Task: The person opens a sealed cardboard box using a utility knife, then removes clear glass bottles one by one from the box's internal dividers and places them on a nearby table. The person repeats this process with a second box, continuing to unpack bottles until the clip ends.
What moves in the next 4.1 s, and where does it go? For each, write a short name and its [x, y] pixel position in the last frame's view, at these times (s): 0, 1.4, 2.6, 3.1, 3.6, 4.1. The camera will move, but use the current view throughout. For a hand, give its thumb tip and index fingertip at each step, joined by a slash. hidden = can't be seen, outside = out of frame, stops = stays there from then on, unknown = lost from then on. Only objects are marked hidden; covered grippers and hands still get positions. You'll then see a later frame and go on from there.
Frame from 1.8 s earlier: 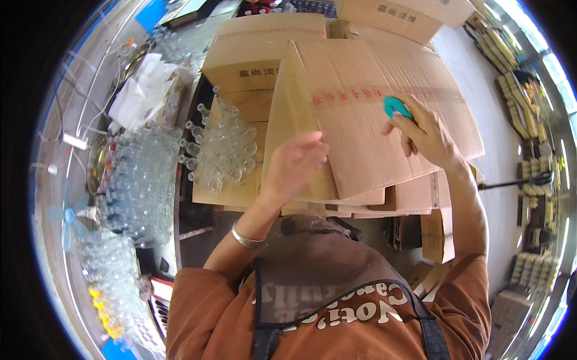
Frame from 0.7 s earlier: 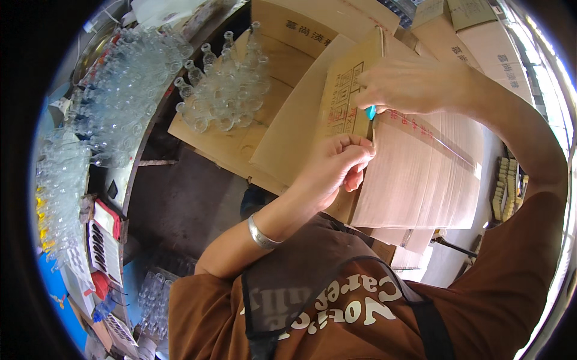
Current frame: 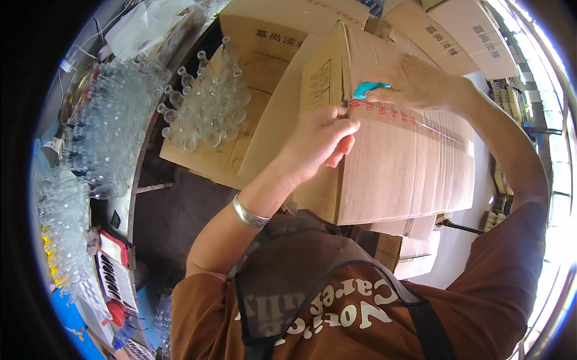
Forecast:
teal utility knife: [368, 89] [475, 163] [460, 140] [459, 138] [465, 180] [460, 138]
large cardboard box with red-printed tape: [383, 139] [434, 154] [422, 146] [419, 145] [422, 148] [415, 143]
left hand: [360, 120]/[356, 132] [356, 87]/[338, 79] [342, 90]/[329, 62] [336, 89]/[323, 60] [347, 85]/[328, 53] [320, 74]/[319, 72]
right hand: [368, 95]/[367, 85] [480, 166]/[481, 165] [473, 145]/[465, 143] [471, 145]/[465, 143] [476, 181]/[469, 185] [472, 145]/[466, 145]

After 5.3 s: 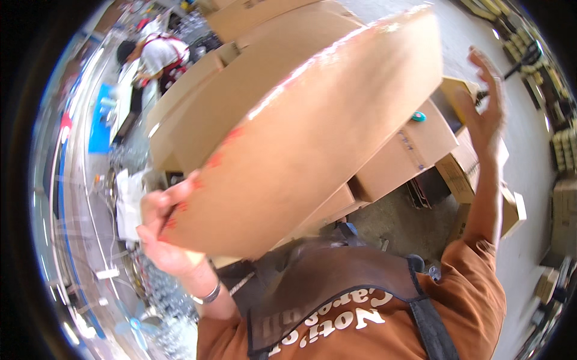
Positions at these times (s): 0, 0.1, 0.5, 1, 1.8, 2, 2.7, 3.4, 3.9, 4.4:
large cardboard box with red-printed tape: [288, 135] [260, 162] [267, 168] [288, 151] [280, 169] [283, 153] [317, 157] [295, 170] stops
pair of clear glass bottles: hidden hidden hidden hidden hidden hidden hidden [303, 187] [136, 309] [159, 315]
pair of clear glass bottles: hidden hidden hidden hidden hidden hidden hidden [327, 146] [319, 110] hidden
left hand: [131, 232]/[160, 198] [173, 311]/[218, 248] [336, 330]/[360, 287] [336, 174]/[335, 144] [214, 276]/[195, 248] [271, 272]/[234, 234] [284, 246]/[263, 214] [309, 197]/[300, 180] [100, 307]/[93, 294] [153, 309]/[146, 304]
right hand: [452, 86]/[470, 57] [412, 138]/[420, 59] [394, 266]/[373, 239] [348, 201]/[350, 197] [357, 121]/[365, 99] [366, 97]/[375, 67] [414, 62]/[428, 54] [328, 150]/[318, 129] [341, 108]/[335, 94] unknown

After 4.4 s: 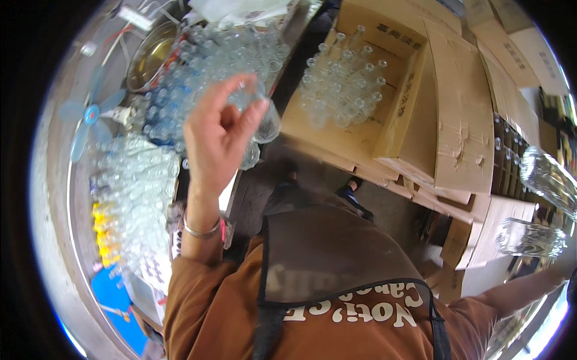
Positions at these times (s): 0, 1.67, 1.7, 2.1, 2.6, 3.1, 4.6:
pair of clear glass bottles: [255, 126] [363, 115] [362, 115] [353, 114] [349, 116] [344, 122] hidden
pair of clear glass bottles: hidden [382, 116] [382, 116] [374, 129] [379, 122] [374, 118] hidden
black swivel chair: [368, 272] [368, 272] [368, 272] [368, 272] [368, 272] [368, 272] [385, 283]
left hand: [262, 105]/[252, 82] [373, 121]/[375, 110] [372, 119]/[374, 109] [358, 118]/[360, 115] [352, 136]/[353, 117] [317, 156]/[315, 137] [267, 272]/[246, 258]

